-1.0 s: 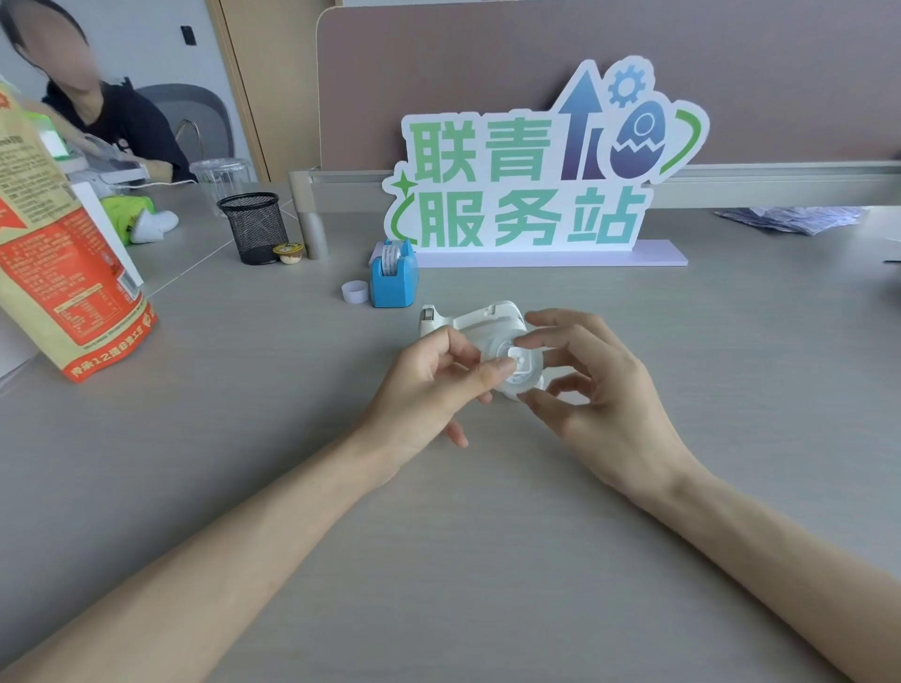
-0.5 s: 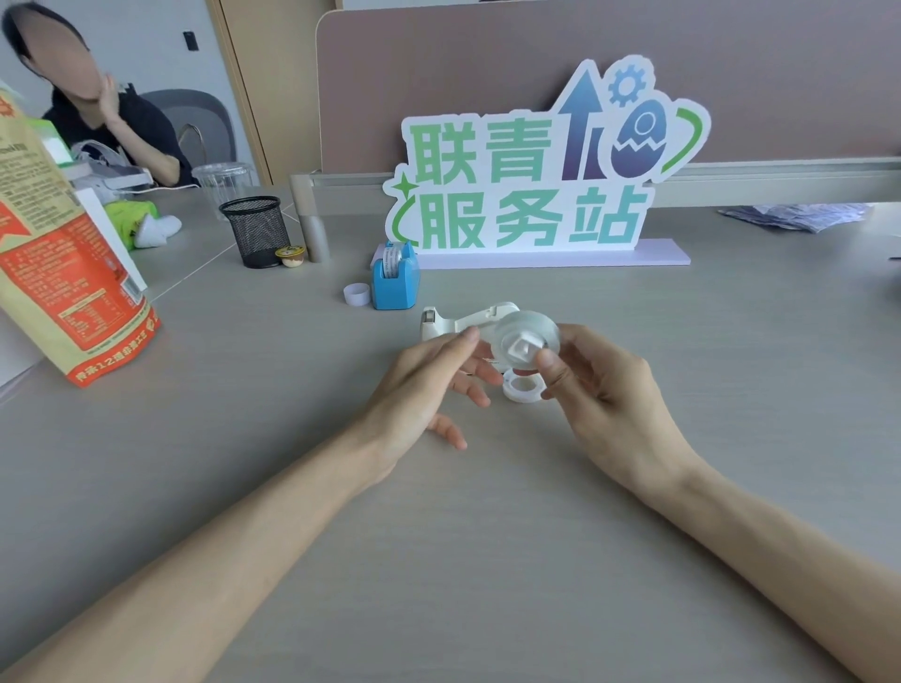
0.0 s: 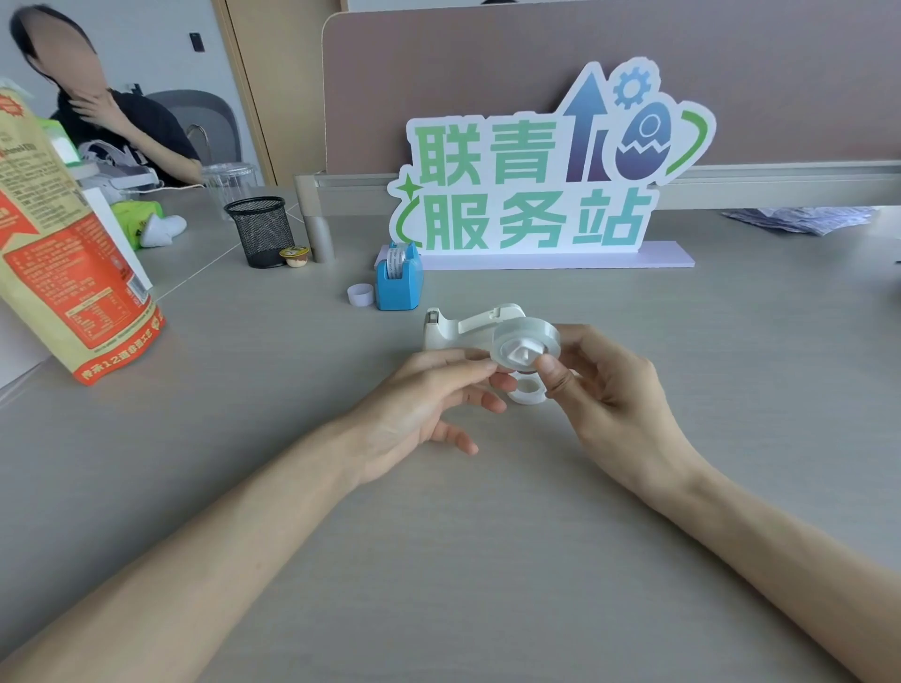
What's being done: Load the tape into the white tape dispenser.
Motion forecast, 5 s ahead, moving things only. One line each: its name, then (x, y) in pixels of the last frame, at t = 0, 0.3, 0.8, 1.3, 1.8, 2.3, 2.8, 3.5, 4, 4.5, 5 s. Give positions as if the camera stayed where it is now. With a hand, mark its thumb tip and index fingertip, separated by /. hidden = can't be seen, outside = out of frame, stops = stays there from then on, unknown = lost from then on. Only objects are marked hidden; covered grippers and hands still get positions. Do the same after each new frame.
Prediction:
clear tape roll on white hub: (524, 345) (527, 342) (524, 306) (508, 302) (501, 306) (496, 316) stops
left hand: (495, 367)/(520, 370) (489, 357)/(499, 360) (442, 298)/(446, 308) (435, 296)/(437, 303) (427, 302)/(431, 307) (429, 304)/(431, 308) (434, 307)/(436, 311) (407, 314)/(420, 318) (382, 310)/(394, 313) (393, 335)/(390, 353) (412, 343)/(409, 359)
right hand: (537, 355)/(524, 348) (540, 355)/(526, 342) (547, 305)/(544, 302) (531, 299)/(521, 284) (522, 303)/(516, 285) (524, 306)/(518, 285) (528, 327)/(506, 304) stops

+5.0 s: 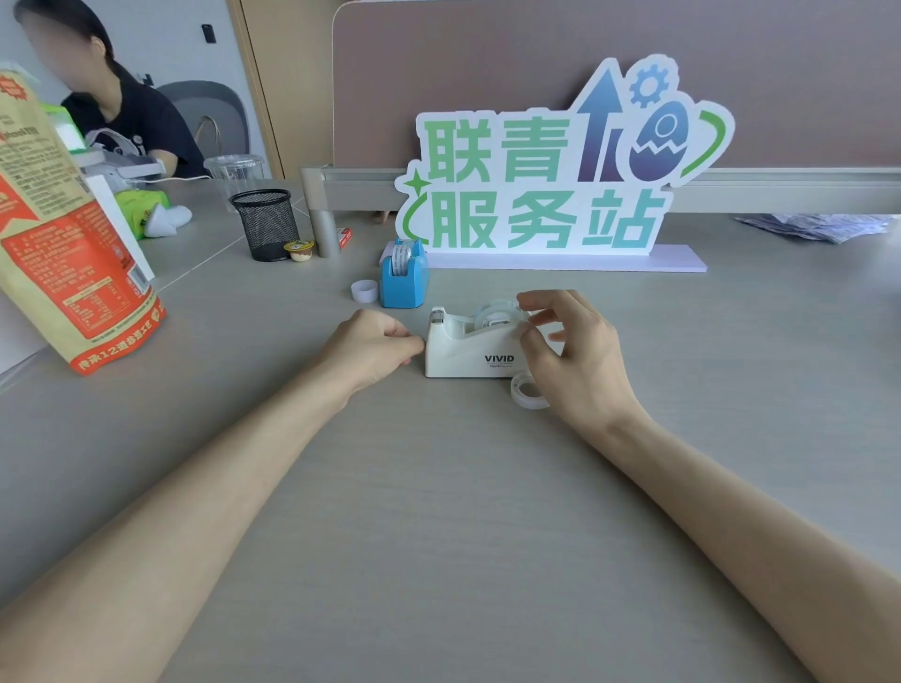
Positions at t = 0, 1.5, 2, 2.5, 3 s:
clear tape roll on white hub: (498, 317) (487, 305) (486, 270) stops
white tape dispenser: (480, 349) (487, 324) (485, 287) stops
small whitish tape roll: (531, 391) (531, 391) (531, 391) (531, 391) (541, 375)
left hand: (416, 342)/(412, 358) (483, 344)/(475, 337) (480, 300)/(461, 308) (470, 300)/(456, 313) (470, 331)/(462, 311)
right hand: (531, 326)/(517, 302) (505, 316)/(509, 320) (505, 301)/(505, 288) (521, 307)/(498, 293) (521, 383)/(520, 347)

